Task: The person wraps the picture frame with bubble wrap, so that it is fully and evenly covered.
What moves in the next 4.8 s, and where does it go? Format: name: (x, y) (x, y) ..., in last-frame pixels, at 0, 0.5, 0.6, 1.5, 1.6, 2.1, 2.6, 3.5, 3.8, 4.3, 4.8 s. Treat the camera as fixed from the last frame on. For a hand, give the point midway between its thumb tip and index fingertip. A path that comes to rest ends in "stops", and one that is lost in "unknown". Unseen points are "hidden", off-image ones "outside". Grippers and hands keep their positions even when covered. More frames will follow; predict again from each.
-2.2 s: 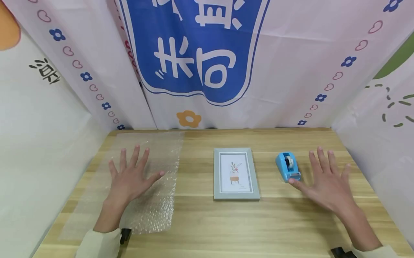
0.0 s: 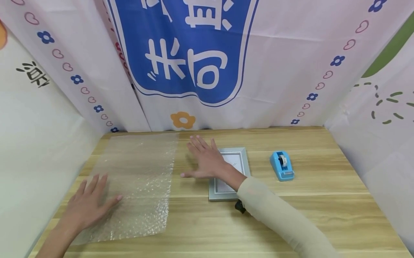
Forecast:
clear bubble wrap sheet: (127, 183) (127, 183) (127, 183) (127, 183) (128, 183) (129, 185) (133, 187) (136, 188) stops
left hand: (108, 183) (101, 187) (100, 187) (95, 196) (96, 197) (97, 196) (100, 196) (105, 194) (106, 192) (103, 190) (102, 190)
right hand: (179, 158) (168, 158) (167, 158) (158, 159) (158, 160) (160, 166) (166, 172) (173, 181) (174, 183) (172, 187) (171, 187)

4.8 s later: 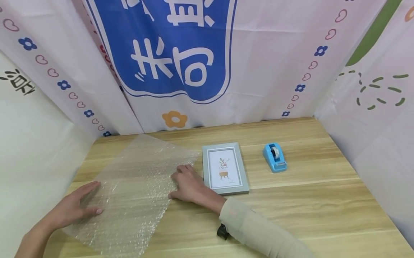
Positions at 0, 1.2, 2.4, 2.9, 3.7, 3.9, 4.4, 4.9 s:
pale green picture frame: (224, 168) (224, 168) (225, 169) (224, 169) (200, 152) (188, 151) (152, 156) (127, 163)
left hand: (96, 195) (154, 174) (201, 168) (202, 166) (172, 152) (157, 150) (118, 156) (92, 161)
right hand: (166, 187) (201, 169) (231, 164) (231, 165) (217, 150) (205, 149) (169, 153) (145, 163)

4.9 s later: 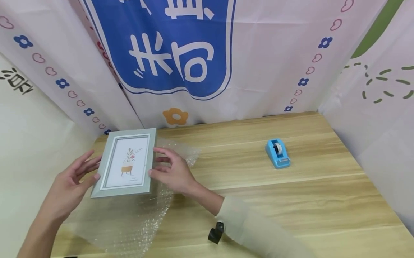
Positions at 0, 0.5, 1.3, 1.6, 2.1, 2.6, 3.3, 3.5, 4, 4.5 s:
clear bubble wrap sheet: (131, 192) (131, 192) (131, 192) (131, 192) (131, 192) (131, 192) (133, 187) (132, 188) (143, 186) (165, 184)
pale green picture frame: (127, 162) (116, 168) (135, 178) (135, 178) (136, 178) (136, 178) (136, 178) (136, 178) (146, 176) (167, 174)
left hand: (92, 161) (84, 166) (110, 176) (110, 175) (104, 175) (94, 182) (100, 190) (101, 192) (113, 191) (134, 188)
right hand: (146, 161) (132, 168) (146, 171) (148, 171) (154, 168) (162, 162) (171, 163) (171, 166) (182, 167) (202, 165)

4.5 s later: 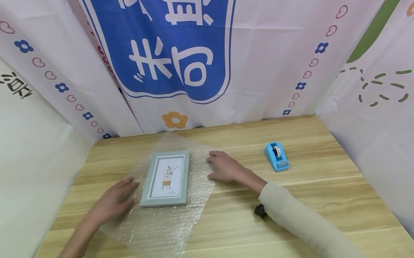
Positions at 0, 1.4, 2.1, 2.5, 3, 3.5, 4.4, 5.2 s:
clear bubble wrap sheet: (164, 187) (203, 182) (202, 183) (202, 183) (202, 183) (202, 182) (202, 180) (203, 176)
pale green picture frame: (167, 178) (204, 172) stops
left hand: (133, 192) (170, 189) (166, 184) (172, 178) (179, 175) (183, 175) (183, 180) (182, 180)
right hand: (202, 168) (236, 162) (233, 167) (232, 189) (226, 221) (221, 227) (218, 197) (217, 179)

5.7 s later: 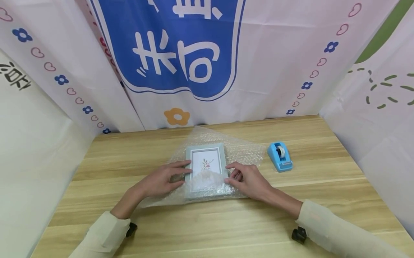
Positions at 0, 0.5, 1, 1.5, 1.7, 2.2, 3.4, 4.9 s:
left hand: (183, 177) (183, 177) (184, 174) (185, 169) (191, 174) (204, 192) (197, 184) (197, 185)
right hand: (219, 174) (219, 172) (219, 170) (220, 168) (219, 168) (219, 167) (211, 175) (210, 161)

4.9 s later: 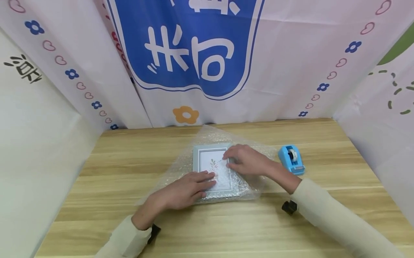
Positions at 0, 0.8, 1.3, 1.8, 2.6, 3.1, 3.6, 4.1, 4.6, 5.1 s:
right hand: (219, 162) (212, 131) (212, 129) (211, 133) (213, 148) (213, 154) (213, 157) (213, 159) (210, 165) (210, 166)

